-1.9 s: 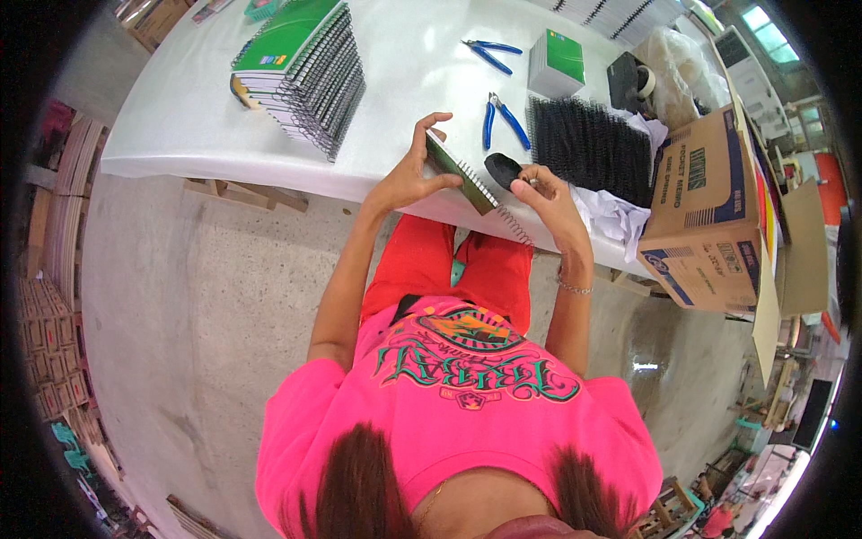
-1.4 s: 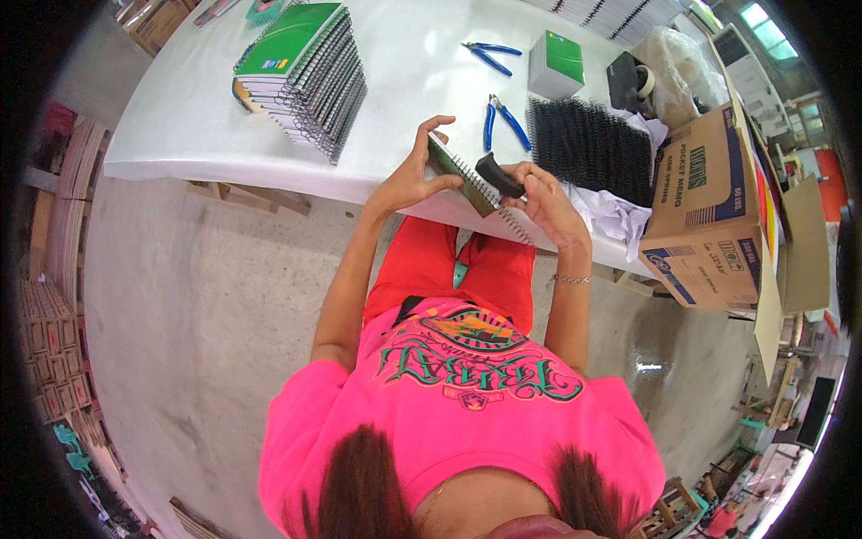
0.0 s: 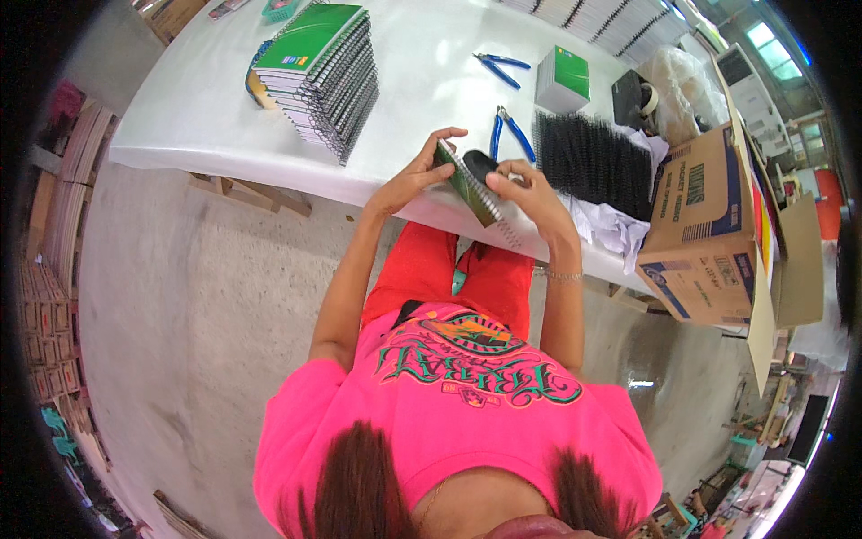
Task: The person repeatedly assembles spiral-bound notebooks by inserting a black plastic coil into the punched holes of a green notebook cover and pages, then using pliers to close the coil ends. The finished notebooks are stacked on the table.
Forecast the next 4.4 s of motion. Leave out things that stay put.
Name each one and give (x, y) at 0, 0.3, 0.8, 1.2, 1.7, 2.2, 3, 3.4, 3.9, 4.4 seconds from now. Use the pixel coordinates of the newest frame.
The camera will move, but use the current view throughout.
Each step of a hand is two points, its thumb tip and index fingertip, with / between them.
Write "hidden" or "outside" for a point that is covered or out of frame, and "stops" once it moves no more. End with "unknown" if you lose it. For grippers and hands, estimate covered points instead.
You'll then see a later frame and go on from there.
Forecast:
green pocket notebook: (467, 185) (466, 182) (459, 174) (436, 141) (448, 153) (452, 150) (453, 146) (394, 122) (278, 10) (310, 41)
black spiral coil: (485, 198) (480, 188) (468, 168) (440, 121) (456, 136) (457, 136) (454, 131) (386, 91) outside (334, 44)
black curved rubber pad: (482, 167) (476, 156) (446, 130) (444, 95) stops
blue-handled pliers: (506, 131) (506, 131) (506, 131) (501, 124) (549, 120) (432, 193) (446, 198) (497, 134) (484, 128) (486, 130)
left hand: (457, 170)/(461, 132) (456, 170)/(462, 130) (441, 160)/(434, 117) (415, 149)/(409, 133) (421, 149)/(414, 141) (413, 158)/(421, 140) (413, 161)/(419, 140) (351, 131)/(339, 111) outside outside/(369, 19)
right hand: (493, 171)/(494, 178) (479, 173)/(486, 175) (447, 145)/(460, 150) (486, 139)/(515, 116) (531, 133)/(558, 110) (428, 220)/(434, 172) (459, 187)/(428, 180) (485, 148)/(489, 120) (467, 140)/(487, 116) (469, 141)/(489, 116)

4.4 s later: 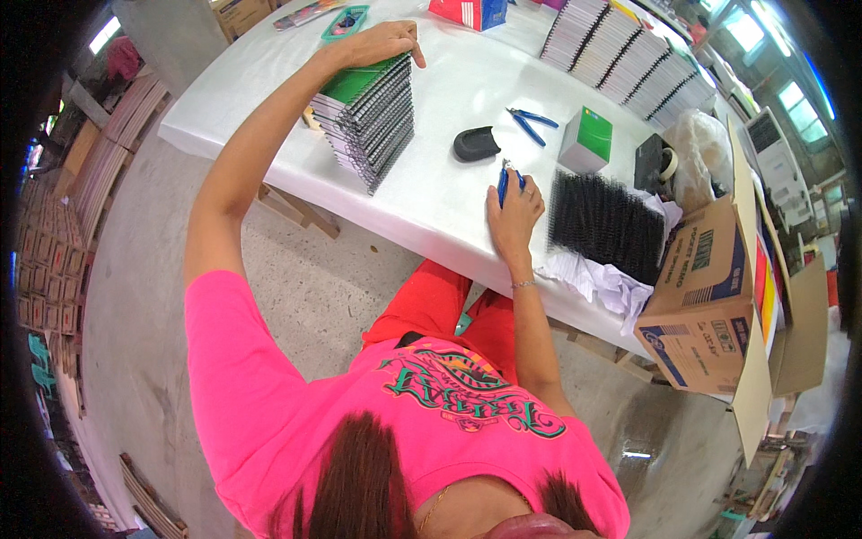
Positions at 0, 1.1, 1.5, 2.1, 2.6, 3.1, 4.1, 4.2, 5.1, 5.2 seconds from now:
green pocket notebook: (594, 133) (603, 121) (519, 202) (472, 225) stops
black spiral coil: hidden hidden hidden hidden hidden (622, 250) (536, 251) stops
left hand: (412, 43)/(416, 62) (529, 168)/(550, 148) (497, 193)/(507, 190) (460, 222)/(471, 215) (464, 230)/(480, 216) (508, 247)/(487, 220) (507, 244)/(487, 222) (506, 245)/(487, 222) (480, 226)/(462, 196) (478, 232)/(459, 202)
right hand: (493, 191)/(514, 170) (606, 138)/(622, 129) (576, 226)/(584, 211) (605, 245)/(622, 241) (607, 246)/(616, 245) (629, 243)/(631, 240) (514, 243)/(521, 234) (515, 243)/(521, 234) (515, 236)/(513, 238) (511, 221)/(507, 220)

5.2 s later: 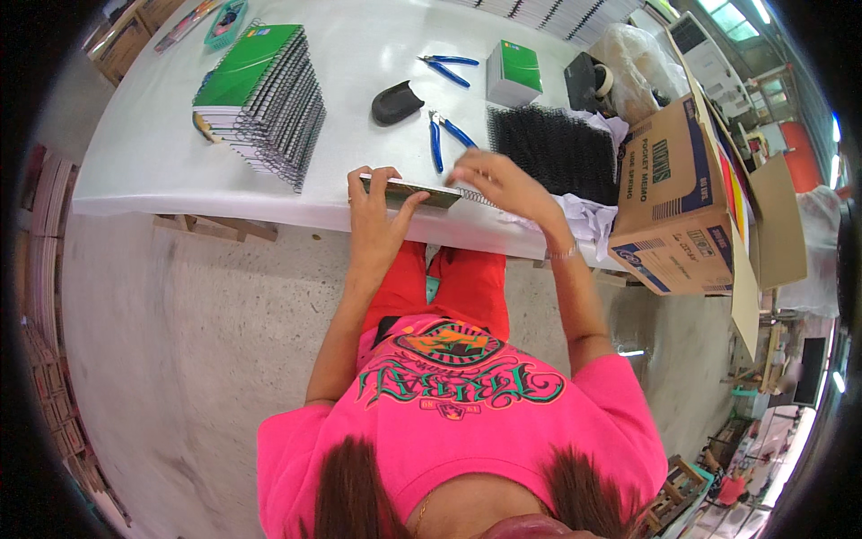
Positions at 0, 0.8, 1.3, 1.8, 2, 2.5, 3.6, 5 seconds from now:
black curved rubber pad: (396, 104) (416, 121) (426, 131) (465, 176) (451, 176) (447, 188) (432, 203) (402, 119)
green pocket notebook: (411, 193) (378, 183) (381, 170) (399, 178) (399, 182) (398, 184) (396, 182) (395, 165)
black spiral coil: (486, 201) (464, 196) (467, 183) (480, 215) (469, 212) (453, 216) (446, 228) (396, 148)
left hand: (422, 197)/(394, 172) (389, 190)/(356, 167) (391, 177)/(359, 153) (411, 189)/(383, 155) (406, 191)/(382, 156) (412, 199)/(375, 131) (416, 208)/(395, 143) (380, 165)/(353, 139)
right hand: (454, 176)/(450, 175) (421, 148)/(423, 131) (437, 159)/(432, 119) (498, 195)/(472, 178) (461, 197)/(455, 185) (468, 201)/(463, 193) (458, 235)/(453, 211) (443, 121)/(470, 101)

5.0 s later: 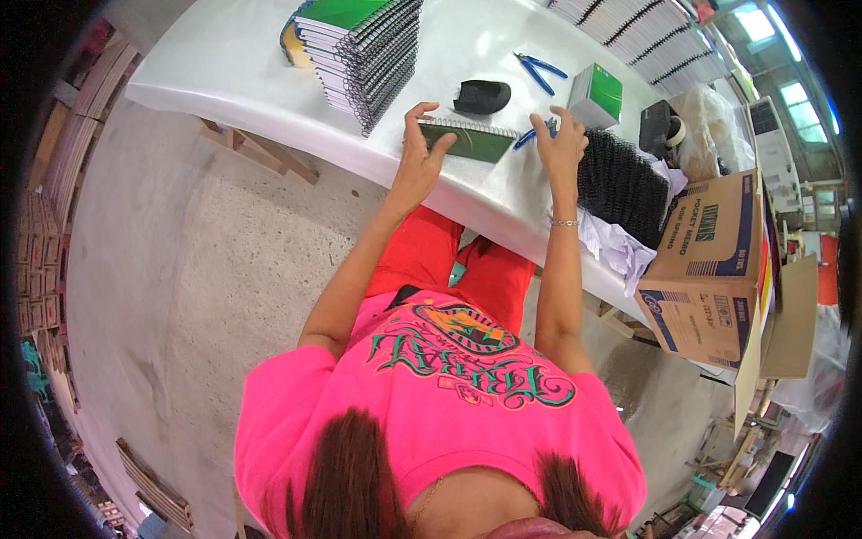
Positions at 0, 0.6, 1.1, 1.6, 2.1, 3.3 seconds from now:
blue-handled pliers: (537, 133) (531, 134) (561, 126) (449, 174) (467, 182) (525, 135)
green pocket notebook: (466, 141) (468, 142) (468, 145) (474, 141) (476, 136) outside
black spiral coil: (471, 127) (476, 126) (478, 129) (478, 127) (478, 124) (381, 11)
left hand: (452, 137)/(433, 105) (440, 131)/(431, 126) (443, 141)/(441, 128) (431, 142)/(443, 126) (432, 148)/(444, 131) outside/(301, 3)
right hand: (520, 118)/(549, 108) (512, 140)/(538, 116) (537, 137)/(565, 105) (441, 196)/(448, 153) (471, 170)/(444, 162) (506, 140)/(524, 123)

